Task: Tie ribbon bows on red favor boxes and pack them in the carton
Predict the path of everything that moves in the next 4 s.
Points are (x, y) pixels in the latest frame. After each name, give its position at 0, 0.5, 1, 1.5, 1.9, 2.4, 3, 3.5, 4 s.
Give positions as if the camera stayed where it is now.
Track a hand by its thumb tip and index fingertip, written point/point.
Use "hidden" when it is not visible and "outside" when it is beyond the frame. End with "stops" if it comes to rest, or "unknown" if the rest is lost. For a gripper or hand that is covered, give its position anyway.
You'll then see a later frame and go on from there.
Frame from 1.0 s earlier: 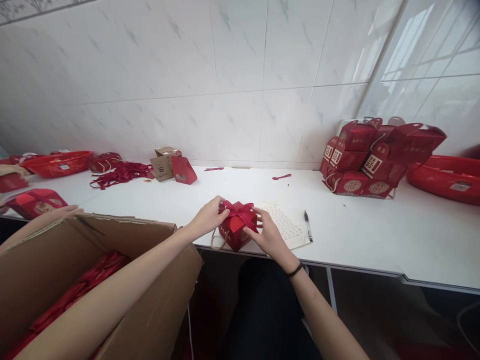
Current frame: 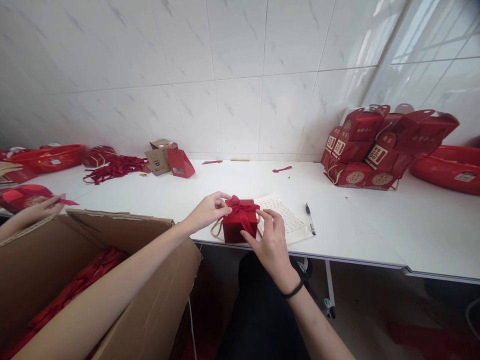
left hand: (234, 208)/(233, 201) (236, 217)/(238, 209) (239, 210)/(242, 213) (241, 214)/(236, 218) (242, 213)/(238, 220) (242, 213)/(238, 218) (239, 216)/(238, 219) (230, 204)/(221, 211) (227, 206)/(224, 219)
right hand: (246, 227)/(255, 213) (230, 220)/(231, 213) (234, 234)/(228, 235) (232, 241)/(226, 242) (230, 244)/(222, 250) (238, 251)/(234, 249) (256, 230)/(266, 245) (245, 201)/(254, 214) (251, 207)/(260, 220)

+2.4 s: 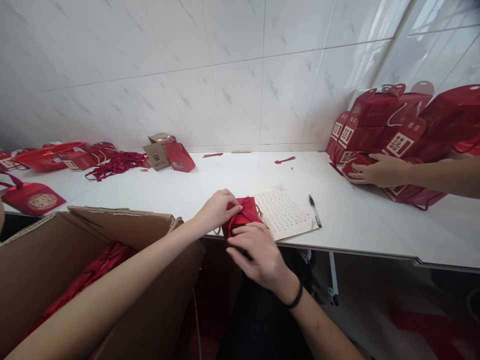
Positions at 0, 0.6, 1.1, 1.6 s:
left hand: (242, 206)/(239, 212) (240, 209)/(239, 213) (229, 197)/(221, 205) (227, 200)/(224, 213)
right hand: (238, 246)/(233, 244) (257, 223)/(267, 239) (245, 194)/(255, 208) (252, 200)/(261, 213)

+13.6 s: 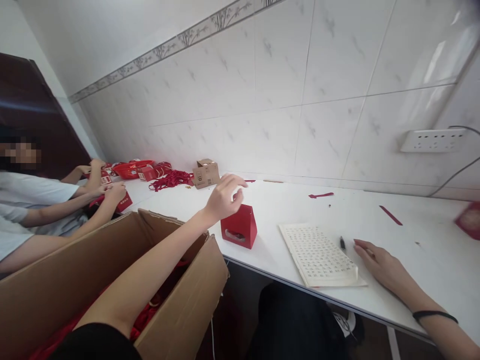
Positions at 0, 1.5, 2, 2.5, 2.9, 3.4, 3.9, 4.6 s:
red tapered gift box with window: (239, 225) (260, 240) (255, 244) (260, 249) (261, 242) stops
left hand: (242, 193)/(249, 189) (258, 212)/(258, 220) (261, 219)/(260, 222) (259, 220)/(261, 223) (257, 215)/(259, 219) (259, 215)/(259, 220) (261, 213)/(256, 221) (259, 214)/(256, 218)

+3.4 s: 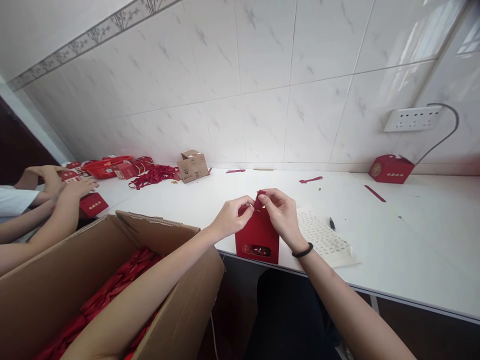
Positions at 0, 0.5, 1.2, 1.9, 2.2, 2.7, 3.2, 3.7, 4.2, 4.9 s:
left hand: (253, 207)/(254, 212) (255, 204)/(251, 214) (253, 205)/(250, 210) (252, 207)/(258, 209) (249, 213)/(262, 201) stops
right hand: (260, 195)/(257, 196) (261, 199)/(257, 196) (260, 211)/(258, 212) stops

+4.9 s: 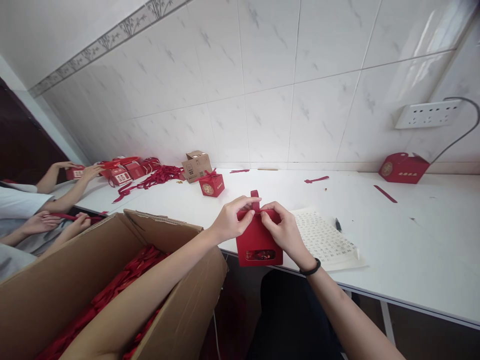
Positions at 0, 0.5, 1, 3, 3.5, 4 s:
left hand: (252, 211)/(262, 202) (251, 214)/(261, 202) (252, 213)/(260, 202) (257, 220)/(253, 222) unknown

